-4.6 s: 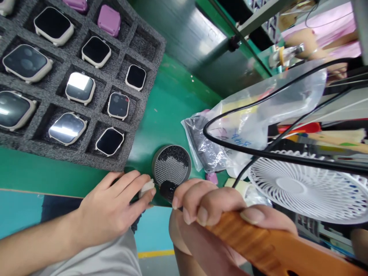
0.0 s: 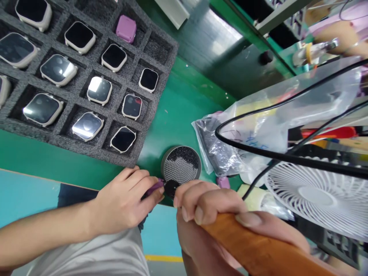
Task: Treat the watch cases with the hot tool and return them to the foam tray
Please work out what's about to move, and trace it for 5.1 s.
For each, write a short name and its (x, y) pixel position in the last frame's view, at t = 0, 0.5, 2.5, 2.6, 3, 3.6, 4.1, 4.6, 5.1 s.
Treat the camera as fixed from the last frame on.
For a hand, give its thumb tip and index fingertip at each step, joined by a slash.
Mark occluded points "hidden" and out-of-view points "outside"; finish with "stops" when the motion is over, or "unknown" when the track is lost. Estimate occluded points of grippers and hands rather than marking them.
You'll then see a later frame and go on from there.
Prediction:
orange electric hand tool: (259, 249) hidden hidden (271, 260) (262, 254) (257, 256) hidden hidden outside
purple watch case: (154, 187) (153, 188) (153, 187) (153, 187) (154, 187) (153, 188) (143, 188) (133, 188) (134, 186)
left hand: (153, 195)/(162, 191) (156, 199)/(163, 188) (153, 201)/(159, 190) (153, 201)/(159, 191) (153, 200)/(158, 191) (154, 200)/(157, 192) (155, 202)/(161, 190) (138, 198)/(145, 188) (133, 195)/(145, 186)

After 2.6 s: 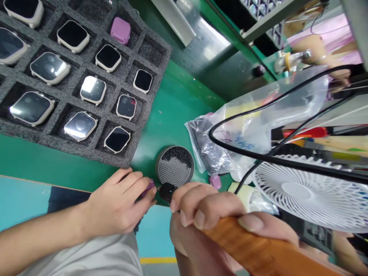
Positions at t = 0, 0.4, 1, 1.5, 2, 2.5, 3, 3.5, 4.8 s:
orange electric hand tool: (256, 249) (248, 244) (243, 245) (350, 269) hidden (281, 262) (250, 251) (217, 238) (200, 234)
purple watch case: (148, 187) (149, 187) (147, 188) (138, 188) (127, 188) (129, 186) (131, 185) stops
left hand: (147, 201)/(153, 191) (147, 200)/(153, 191) (148, 200)/(152, 191) (149, 202)/(155, 189) (132, 198)/(139, 188) (128, 195)/(139, 186) stops
right hand: (264, 261)/(245, 220) (270, 266)/(253, 233) (246, 269)/(225, 198) unknown

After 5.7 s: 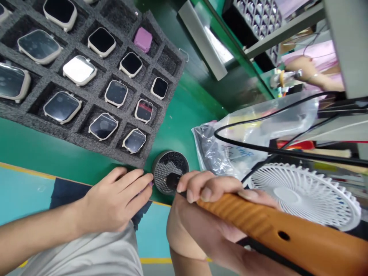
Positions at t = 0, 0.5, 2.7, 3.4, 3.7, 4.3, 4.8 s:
orange electric hand tool: (279, 228) hidden hidden outside outside outside (344, 241)
purple watch case: (149, 184) (149, 182) (146, 184) (152, 145) (122, 5) (120, 10) (119, 14)
purple watch case: (143, 40) (143, 40) (143, 40) (143, 40) (143, 40) (144, 117) (144, 188)
left hand: (142, 199)/(152, 186) (143, 196)/(150, 185) (146, 196)/(153, 184) (158, 139)/(150, 128) outside (173, 59)/(158, 33) (139, 198)/(157, 185)

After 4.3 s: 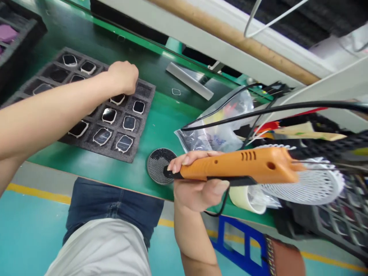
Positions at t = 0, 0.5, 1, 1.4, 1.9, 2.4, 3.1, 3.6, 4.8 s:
orange electric hand tool: (233, 166) (224, 160) (211, 157) (203, 166) (187, 168) (174, 166) (214, 159) (210, 155) (180, 168)
purple watch case: (130, 126) (135, 176) (139, 175) (141, 178) stops
left hand: (146, 90)/(134, 79) (129, 179)/(143, 171) (137, 183)/(146, 175) (140, 184)/(148, 178) (140, 184)/(147, 177) (140, 185)/(146, 177) (131, 188)/(148, 178) (143, 187)/(143, 178) (141, 186)/(145, 177)
right hand: (225, 182)/(210, 155) (223, 172)/(204, 152) (208, 171)/(195, 147) (219, 183)/(194, 157) (199, 177)/(181, 157) (179, 171)/(169, 155) (222, 176)/(195, 149) (210, 166)/(193, 146) (186, 169)/(172, 156)

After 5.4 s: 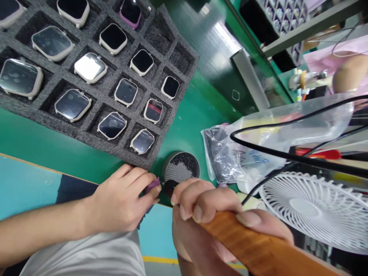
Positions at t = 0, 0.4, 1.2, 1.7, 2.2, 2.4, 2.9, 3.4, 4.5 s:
orange electric hand tool: (256, 247) (240, 234) (350, 241) (355, 269) (298, 258) (288, 259) (280, 266) (360, 250) (315, 274)
left hand: (153, 199)/(159, 188) (151, 198)/(158, 187) (153, 198)/(162, 187) (146, 196)/(160, 186) (147, 195)/(160, 185) (147, 196)/(160, 185) (147, 195)/(159, 185) (141, 194)/(159, 190) (152, 198)/(159, 186)
right hand: (267, 257)/(249, 222) (253, 233)/(237, 214) outside/(298, 196) unknown

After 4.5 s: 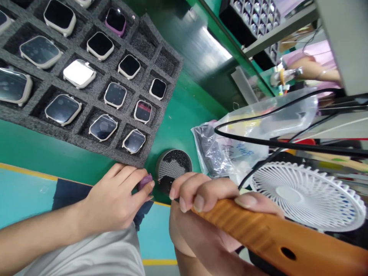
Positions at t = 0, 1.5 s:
orange electric hand tool: (273, 239) (252, 225)

